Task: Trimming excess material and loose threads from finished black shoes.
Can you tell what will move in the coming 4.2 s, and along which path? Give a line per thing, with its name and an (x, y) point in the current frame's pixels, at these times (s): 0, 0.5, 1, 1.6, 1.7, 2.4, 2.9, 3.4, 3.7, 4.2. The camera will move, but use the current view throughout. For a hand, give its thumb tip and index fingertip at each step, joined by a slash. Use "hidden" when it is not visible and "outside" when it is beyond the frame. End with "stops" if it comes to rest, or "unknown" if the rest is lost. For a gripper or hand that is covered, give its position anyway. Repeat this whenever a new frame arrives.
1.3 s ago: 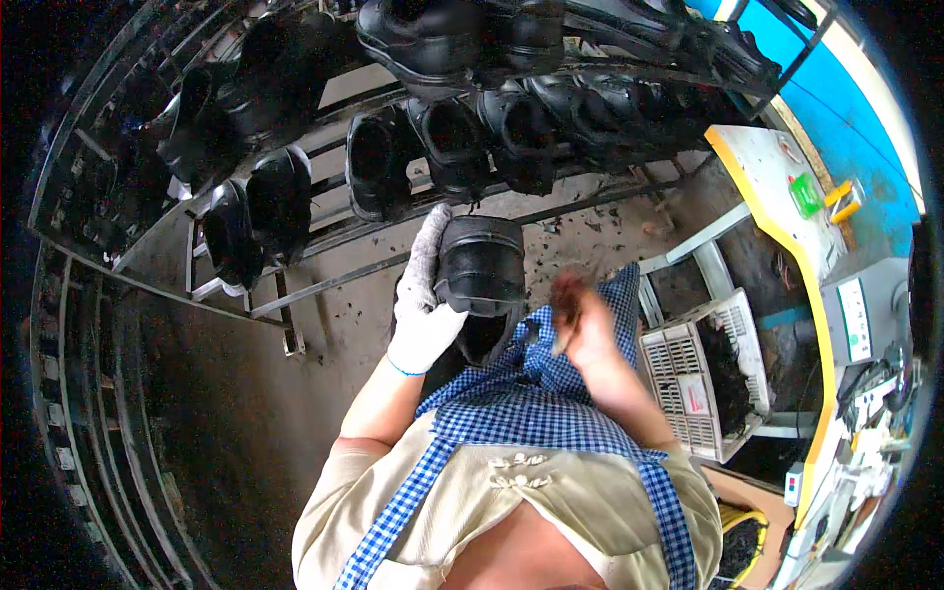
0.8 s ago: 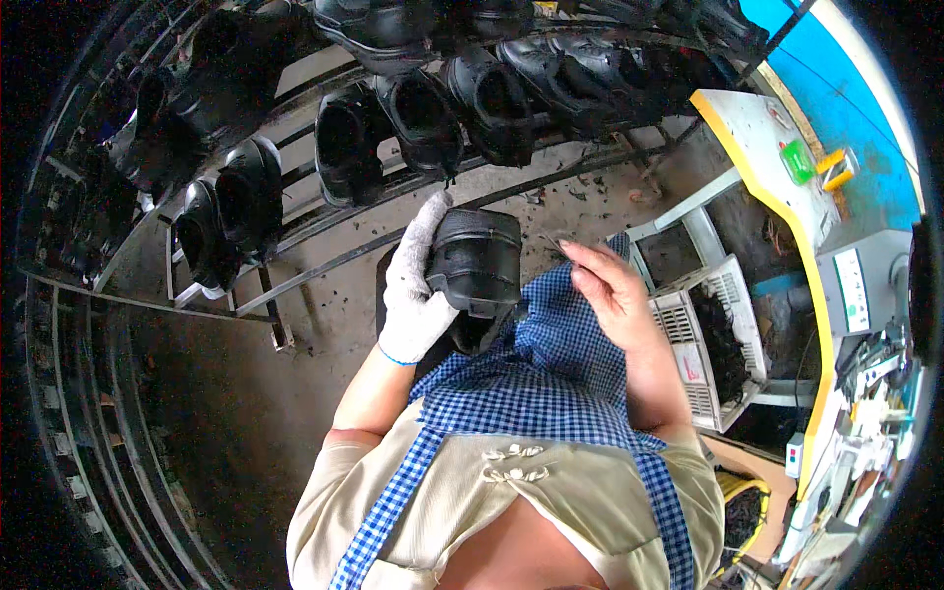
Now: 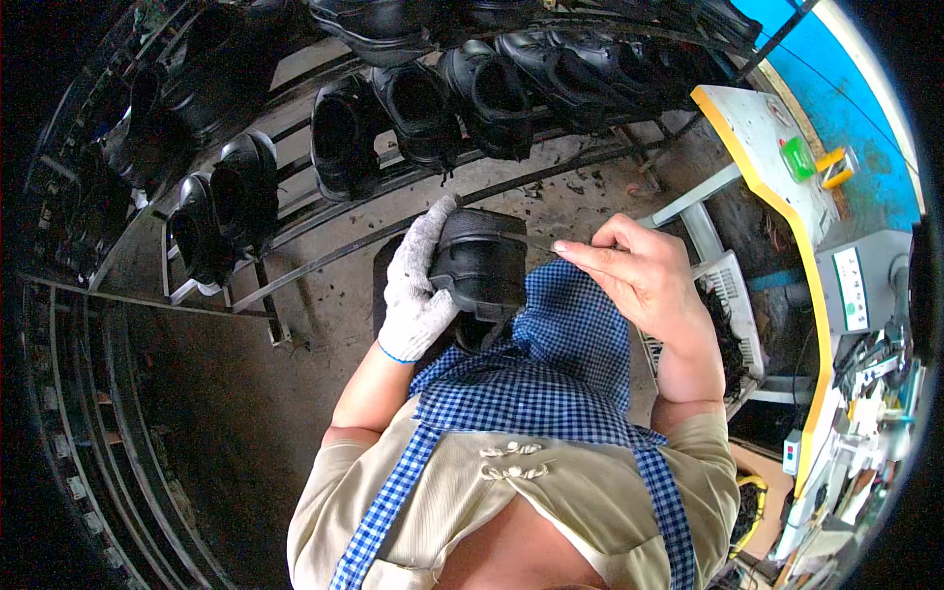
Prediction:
black leather shoe: (481, 273) (493, 283) (499, 290) (496, 288) (497, 289) (476, 267) (389, 204) hidden hidden hidden
small trimming knife: (546, 249) (524, 245) (536, 248) (536, 252) (530, 266) (580, 223) (556, 124) outside hidden outside
left hand: (478, 271)/(445, 205) (486, 292)/(482, 222) (478, 295)/(479, 223) (474, 291)/(471, 221) (472, 291)/(474, 221) (469, 265)/(444, 197) (309, 239)/(306, 171) unknown
right hand: (589, 269)/(564, 248) (566, 265)/(535, 247) (537, 268)/(531, 240) (537, 262)/(535, 238) (542, 273)/(533, 247) (556, 239)/(558, 240) (502, 307)/(499, 260) outside unknown

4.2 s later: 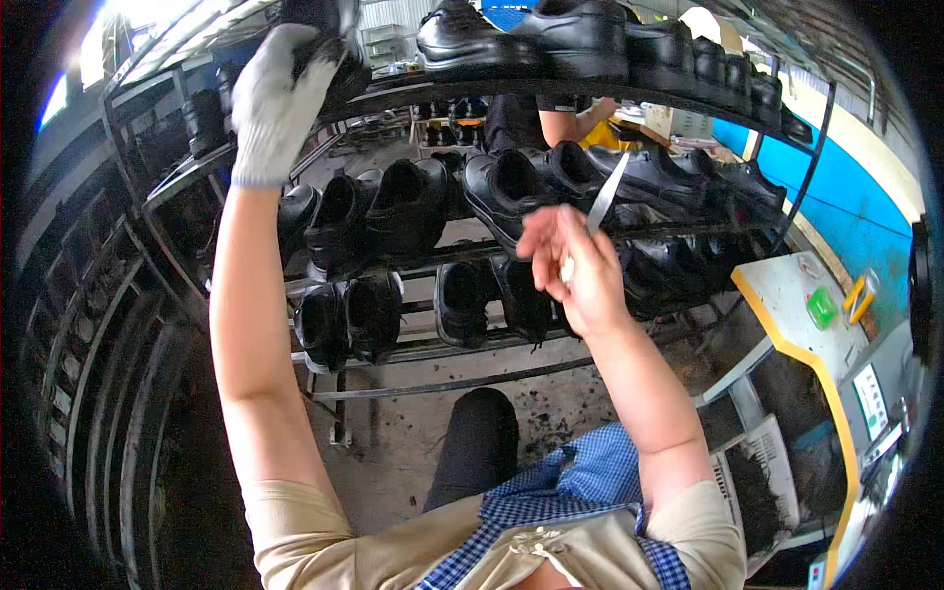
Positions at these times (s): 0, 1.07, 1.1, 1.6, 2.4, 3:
black leather shoe: (325, 47) (566, 408) (565, 407) (560, 396) (559, 389) (580, 390)
small trimming knife: (597, 214) hidden hidden (597, 415) (615, 397) (626, 386)
left hand: (326, 54)/(310, 30) (541, 388)/(551, 385) (542, 391)/(550, 386) (566, 423)/(564, 387) (568, 414)/(572, 397) (595, 468)/(599, 447)
right hand: (573, 209)/(532, 227) (604, 420)/(605, 370) (604, 419)/(608, 371) (599, 409)/(598, 391) (589, 413)/(591, 407) (635, 431)/(626, 402)

